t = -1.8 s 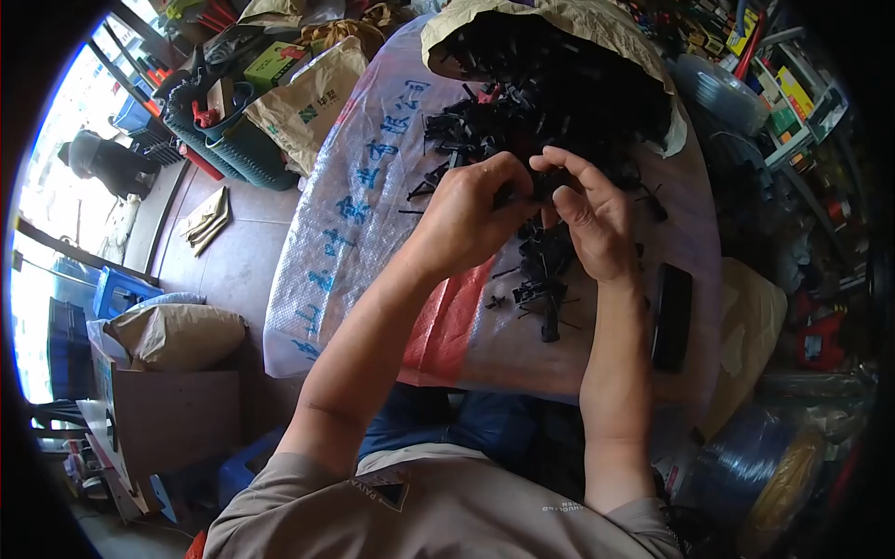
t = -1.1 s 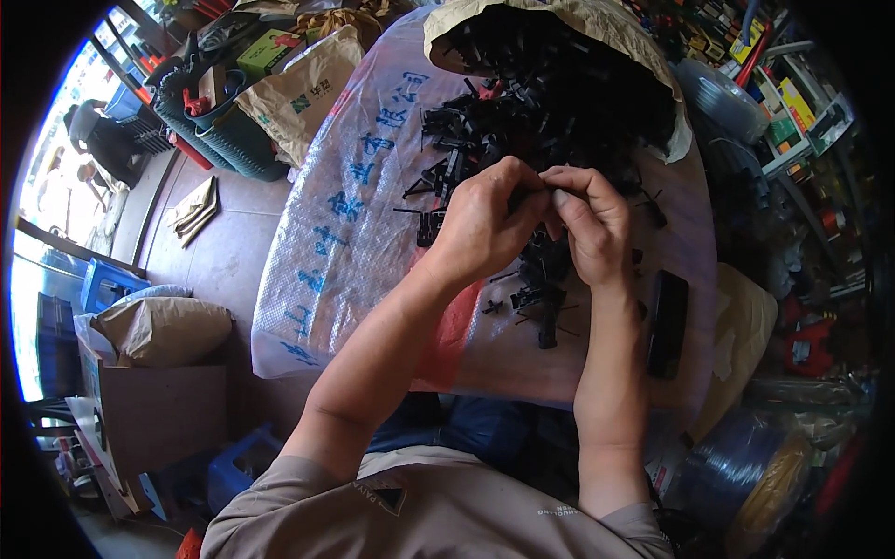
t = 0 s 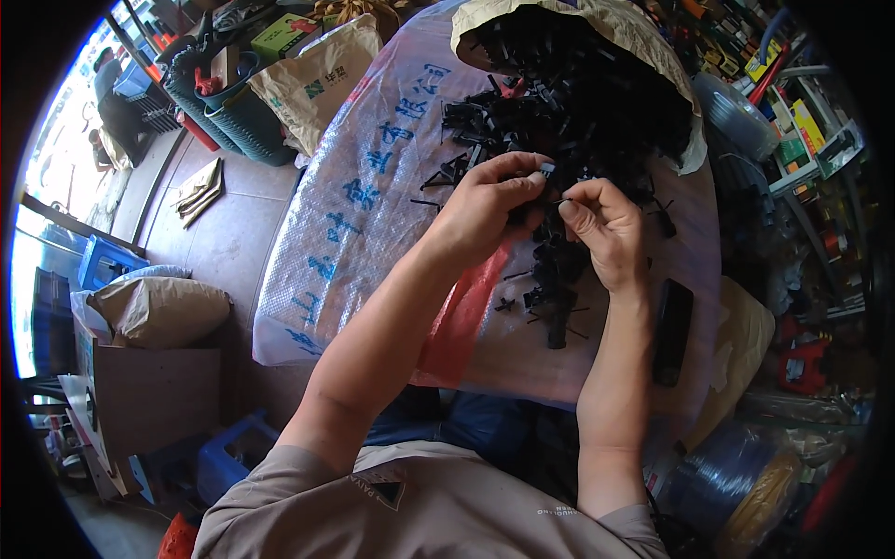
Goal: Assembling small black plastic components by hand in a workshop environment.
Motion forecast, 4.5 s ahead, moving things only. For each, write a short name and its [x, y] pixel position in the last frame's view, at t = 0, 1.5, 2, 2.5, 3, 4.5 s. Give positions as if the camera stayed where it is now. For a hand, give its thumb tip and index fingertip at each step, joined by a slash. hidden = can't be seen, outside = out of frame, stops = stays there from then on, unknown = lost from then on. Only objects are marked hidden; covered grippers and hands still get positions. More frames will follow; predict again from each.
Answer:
handful of small black plastic parts: [520, 214] [491, 205] [523, 199] [525, 201] [504, 203] [408, 149]
small black plastic clip: [547, 169] [539, 154] [559, 191] [557, 200] [528, 154] hidden
left hand: [536, 175]/[548, 162] [522, 172]/[526, 158] [554, 206]/[551, 181] [552, 214]/[559, 190] [520, 158]/[534, 174] [395, 111]/[405, 102]
right hand: [560, 206]/[561, 201] [560, 202]/[542, 196] [568, 198]/[566, 198] [564, 208]/[559, 209] [542, 210]/[541, 201] [449, 240]/[442, 219]

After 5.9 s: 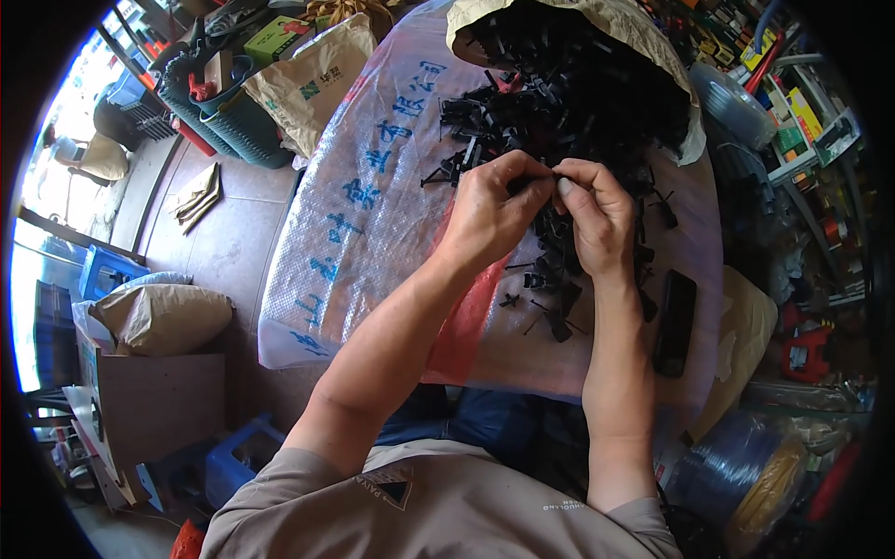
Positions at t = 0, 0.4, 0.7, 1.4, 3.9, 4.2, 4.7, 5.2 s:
handful of small black plastic parts: [517, 184] [516, 211] [513, 214] [503, 206] [547, 218] hidden hidden hidden
small black plastic clip: [555, 173] [550, 162] [553, 169] [534, 173] hidden hidden hidden hidden
small black plastic clip: hidden hidden hidden hidden [575, 183] [578, 204] hidden hidden
left hand: [546, 186]/[543, 178] [533, 169]/[536, 170] [537, 168]/[547, 169] [515, 171]/[535, 165] [560, 174]/[563, 178] [572, 214]/[577, 195] [488, 153]/[477, 137] [471, 166]/[466, 159]
right hand: [564, 181]/[559, 169] [563, 175]/[561, 158] [565, 181]/[566, 175] [550, 189]/[547, 192] [580, 186]/[573, 177] [585, 205]/[579, 208] [555, 187]/[552, 173] [495, 220]/[487, 200]

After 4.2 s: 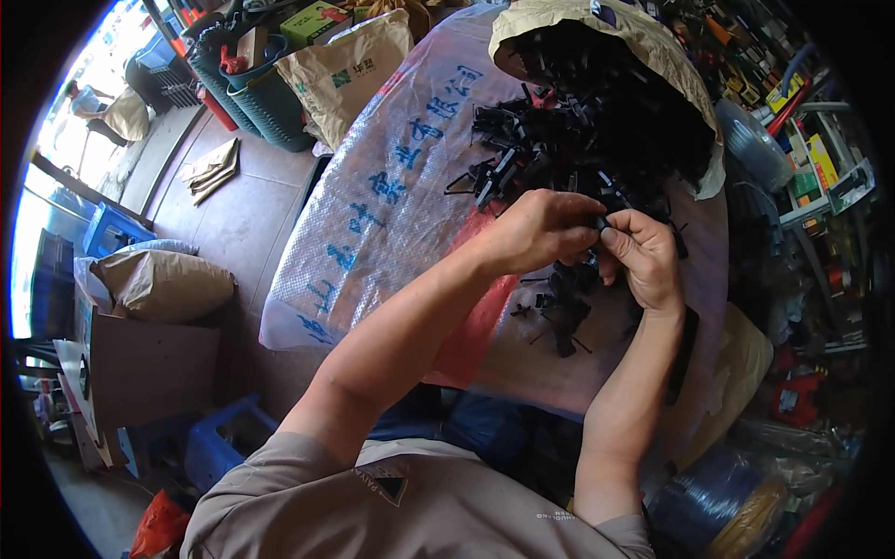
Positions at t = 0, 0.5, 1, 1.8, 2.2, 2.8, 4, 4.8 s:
handful of small black plastic parts: hidden hidden hidden [533, 195] [529, 186] [529, 179] [557, 212] [545, 199]
small black plastic clip: hidden [517, 216] [509, 226] [589, 206] [592, 203] [581, 194] [594, 201] [593, 200]
left hand: [594, 233]/[600, 215] [521, 163]/[512, 146] [501, 174]/[496, 166] [555, 204]/[571, 190] [580, 208]/[566, 189] [563, 196]/[572, 178] [580, 208]/[577, 204] [581, 205]/[585, 189]
right hand: [607, 226]/[600, 228] [581, 205]/[579, 191] [517, 229]/[512, 208] [607, 202]/[591, 192] [607, 201]/[596, 184] [620, 206]/[600, 180] [602, 205]/[583, 188] [595, 210]/[589, 215]

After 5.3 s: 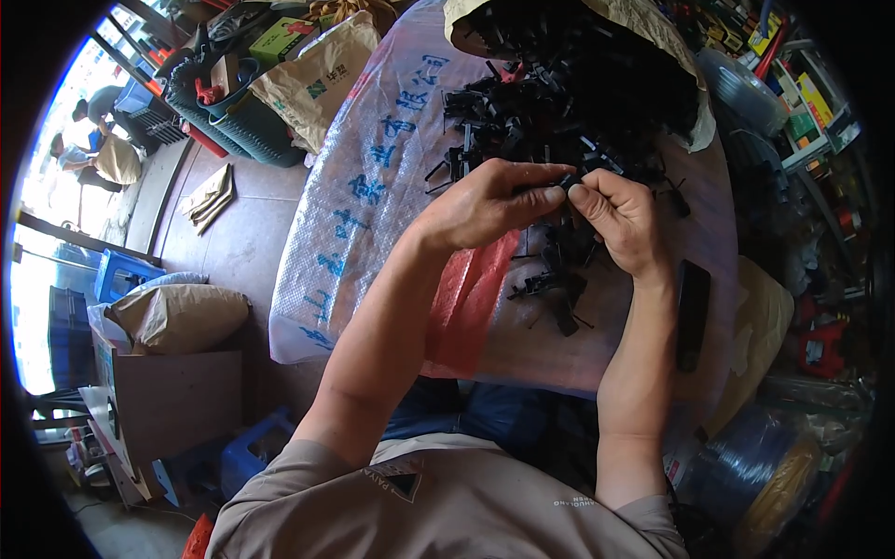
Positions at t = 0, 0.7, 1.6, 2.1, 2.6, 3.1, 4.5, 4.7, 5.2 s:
handful of small black plastic parts: [523, 191] [529, 212] [514, 186] [518, 204] [517, 207] [529, 177] [509, 183] [457, 154] [505, 188]
small black plastic clip: [571, 182] [551, 179] hidden hidden hidden hidden hidden hidden hidden
small black plastic clip: hidden hidden [563, 182] [576, 162] [575, 166] [564, 163] [528, 147] hidden hidden
small black plastic clip: hidden hidden hidden hidden hidden hidden hidden [546, 203] [584, 159]
left hand: [562, 193]/[570, 170] [544, 183]/[556, 176] [511, 141]/[521, 144] [563, 166]/[554, 173] [562, 178]/[561, 162] [557, 176]/[556, 165] [515, 149]/[533, 143] [450, 115]/[469, 113] [527, 156]/[530, 146]
right hand: [572, 187]/[578, 208] [570, 184]/[565, 197] [583, 172]/[572, 163] [594, 163]/[589, 143] [587, 167]/[581, 144] [574, 170]/[565, 156] [560, 206]/[557, 187] [551, 209]/[548, 190] [602, 153]/[589, 145]

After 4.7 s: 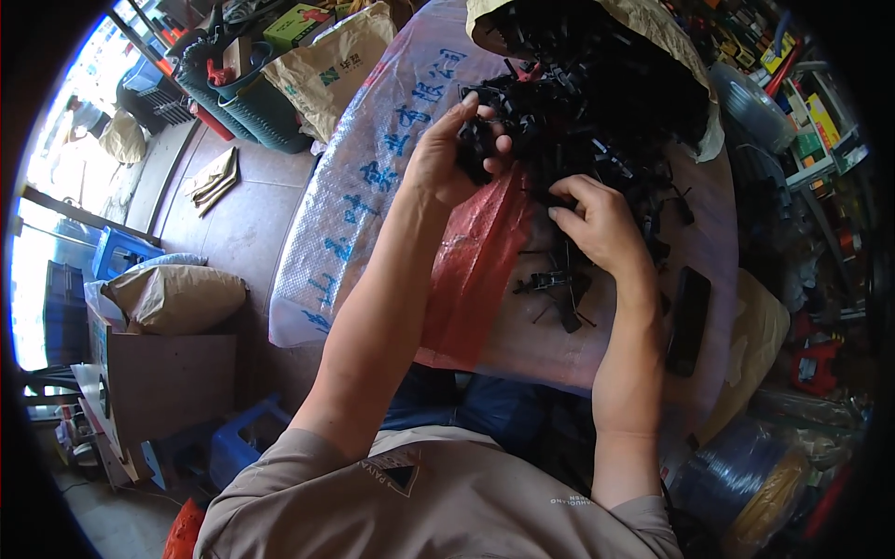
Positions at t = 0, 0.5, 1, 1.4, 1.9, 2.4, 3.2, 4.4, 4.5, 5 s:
handful of small black plastic parts: [477, 147] [521, 183] [540, 171] [543, 173] [546, 181] [474, 146] hidden hidden hidden hidden
small black plastic clip: [559, 201] [601, 161] [579, 161] [581, 167] [579, 179] hidden hidden hidden hidden hidden
small black plastic clip: hidden hidden hidden hidden hidden hidden [566, 178] [583, 162] [584, 165] [588, 172]
left hand: [473, 107]/[492, 108] [546, 153]/[549, 145] [571, 169]/[568, 165] [569, 170]/[567, 164] [570, 192]/[572, 166] [479, 104]/[495, 93] [340, 87]/[342, 83] [576, 175]/[579, 161] [577, 175]/[579, 167] [577, 170]/[579, 171]
right hand: [564, 208]/[562, 189] [618, 156]/[606, 148] [594, 168]/[580, 154] [593, 175]/[584, 162] [585, 183]/[580, 188] [553, 209]/[565, 201] [584, 169]/[576, 160] [594, 170]/[588, 153] [591, 174]/[584, 159] [592, 177]/[587, 172]

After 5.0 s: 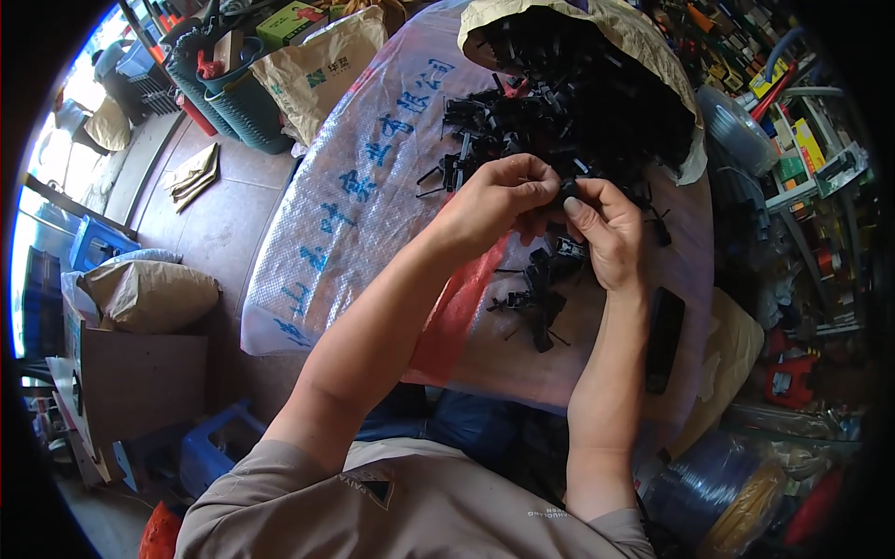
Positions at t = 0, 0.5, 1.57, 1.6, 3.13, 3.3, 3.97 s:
small black plastic clip: hidden hidden hidden hidden [541, 158] [556, 169] [565, 194]
left hand: [555, 189]/[557, 190] [559, 218]/[560, 201] [529, 172]/[524, 174] [530, 174]/[523, 172] [536, 164]/[539, 152] [543, 174]/[552, 163] [546, 199]/[556, 189]
right hand: [569, 197]/[565, 192] [571, 214]/[563, 212] [557, 186]/[558, 174] [561, 189]/[560, 180] [568, 200]/[563, 192] [576, 194]/[574, 195] [588, 200]/[594, 197]

